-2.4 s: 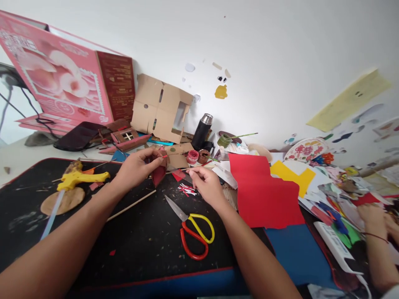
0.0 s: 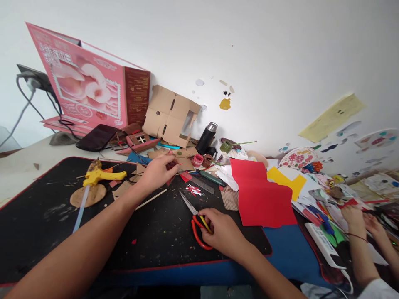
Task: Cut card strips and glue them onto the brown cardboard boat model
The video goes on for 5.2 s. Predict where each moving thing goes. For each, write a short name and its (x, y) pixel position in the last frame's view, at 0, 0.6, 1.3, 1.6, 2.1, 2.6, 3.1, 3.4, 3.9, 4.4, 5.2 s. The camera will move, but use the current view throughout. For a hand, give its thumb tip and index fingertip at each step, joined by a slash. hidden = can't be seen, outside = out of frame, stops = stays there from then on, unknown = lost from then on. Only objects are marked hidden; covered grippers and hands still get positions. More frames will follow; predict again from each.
scissors with red and yellow handles: (198, 220) (222, 198) (198, 194) (194, 195) (193, 198) (193, 197) (193, 197) (193, 197) (192, 196) (197, 197) (218, 199)
small red and white card strip: (179, 164) (179, 163) (181, 159) (180, 160) (184, 166) (183, 167) (184, 170) (184, 171) (183, 172) (181, 169) (178, 165)
left hand: (178, 165)/(177, 168) (179, 165)/(177, 168) (181, 159)/(177, 164) (181, 160)/(177, 165) (182, 167)/(180, 170) (182, 168)/(180, 172) (183, 172)/(180, 176) (182, 172)/(179, 177) (181, 174)/(179, 178) (180, 166)/(176, 171) (182, 168)/(181, 164)
right hand: (205, 231)/(197, 216) (225, 199)/(214, 196) (204, 190)/(186, 185) (192, 185)/(181, 189) (180, 191)/(179, 192) (180, 190)/(179, 192) (179, 191)/(180, 194) (178, 190)/(179, 194) (177, 193)/(180, 198) (184, 191)/(187, 199) (210, 198)/(213, 194)

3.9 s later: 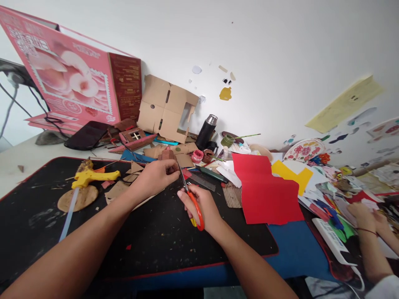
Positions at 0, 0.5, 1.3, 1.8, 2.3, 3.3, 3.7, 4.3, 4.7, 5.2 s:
scissors with red and yellow handles: (191, 198) (195, 198) (218, 198) (216, 199) (214, 201) (220, 200) stops
small red and white card strip: (181, 170) (179, 168) (175, 163) (175, 162) (175, 161) (172, 157) (175, 158) (211, 199) (206, 204) (206, 202)
left hand: (178, 173)/(177, 177) (177, 164)/(173, 169) (179, 166)/(179, 162) (178, 164)/(176, 162) (179, 163)/(175, 161) (177, 157)/(172, 157) (180, 158)/(174, 159) (209, 203)/(208, 200) (208, 205)/(205, 210) (204, 204)/(205, 208)
right hand: (175, 193)/(179, 198) (182, 191)/(186, 199) (212, 197)/(214, 192) (213, 200)/(216, 196) (216, 197)/(214, 195) (176, 213)/(175, 212) (177, 212)/(175, 213) unknown

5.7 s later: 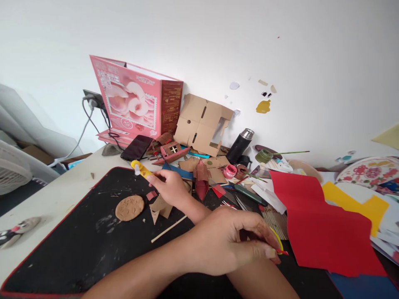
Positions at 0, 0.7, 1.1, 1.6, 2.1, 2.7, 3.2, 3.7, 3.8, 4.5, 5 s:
yellow hot glue gun: (141, 169) (191, 163) (224, 176) (234, 183) (226, 183) (243, 176) (239, 178) (236, 177) (236, 177) (229, 182) (238, 178)
small red and white card strip: (282, 252) (275, 265) (208, 201) (213, 195) (213, 192) (203, 190) (194, 190) (181, 186) (164, 175) (189, 176) (211, 180)
left hand: (283, 257)/(280, 258) (280, 269)/(277, 270) (210, 198)/(204, 199) (222, 198)/(208, 201) (220, 194)/(209, 194) (203, 192)/(198, 193) (194, 192)/(194, 193) (183, 187)/(178, 187) (167, 179)/(159, 178) (195, 179)/(187, 178) (214, 184)/(209, 178)
right hand: (145, 176)/(146, 182) (198, 168)/(191, 180) (221, 182)/(216, 195) (225, 183)/(215, 197) (219, 187)/(209, 198) (233, 177)/(222, 182) (229, 178)/(219, 184) (228, 179)/(217, 185) (227, 179)/(216, 185) (219, 185)/(211, 188) (224, 180)/(219, 190)

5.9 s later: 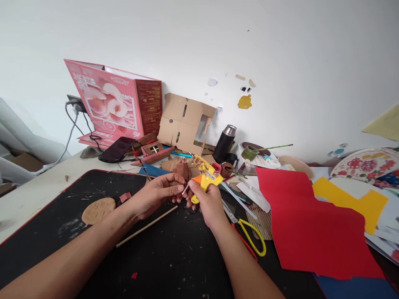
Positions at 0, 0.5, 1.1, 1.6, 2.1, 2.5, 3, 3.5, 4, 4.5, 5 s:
yellow hot glue gun: (206, 176) (202, 178) (203, 176) (203, 181) (196, 183) (196, 184) stops
small red and white card strip: (185, 189) (178, 177) (175, 173) (173, 172) (172, 171) (174, 173) stops
left hand: (186, 187)/(185, 184) (182, 181)/(178, 174) (180, 177)/(177, 176) (179, 174)/(174, 177) (178, 174)/(174, 175) (178, 175)/(175, 175) (180, 176)/(177, 175) stops
right hand: (189, 180)/(189, 194) (185, 182)/(184, 182) (191, 177)/(183, 178) (194, 179)/(187, 186) (186, 187)/(186, 199) (186, 189)/(186, 200) (187, 189)/(186, 202) (185, 189)/(187, 203) (187, 191)/(188, 205) (187, 191)/(187, 206) (186, 191)/(185, 198)

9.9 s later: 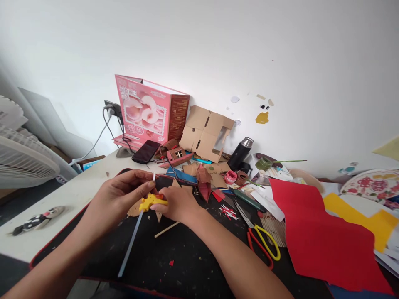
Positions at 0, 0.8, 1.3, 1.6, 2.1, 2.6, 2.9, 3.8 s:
yellow hot glue gun: (150, 202) (178, 205) (209, 209) stops
small red and white card strip: (154, 178) (208, 189) (218, 190) (217, 191) (214, 192) (212, 193) (212, 193) (201, 188)
left hand: (158, 183)/(155, 180) (204, 190)/(201, 191) (213, 196)/(213, 195) (212, 198)/(214, 195) (210, 200)/(212, 199) (213, 194)/(207, 196) (215, 196)/(208, 200) (210, 191)/(196, 199)
right hand: (151, 205)/(160, 198) (212, 189)/(207, 195) (223, 189)/(215, 192) (220, 189)/(213, 193) (217, 190)/(212, 194) (217, 191)/(213, 194) (214, 192)/(212, 196) (220, 180)/(216, 180)

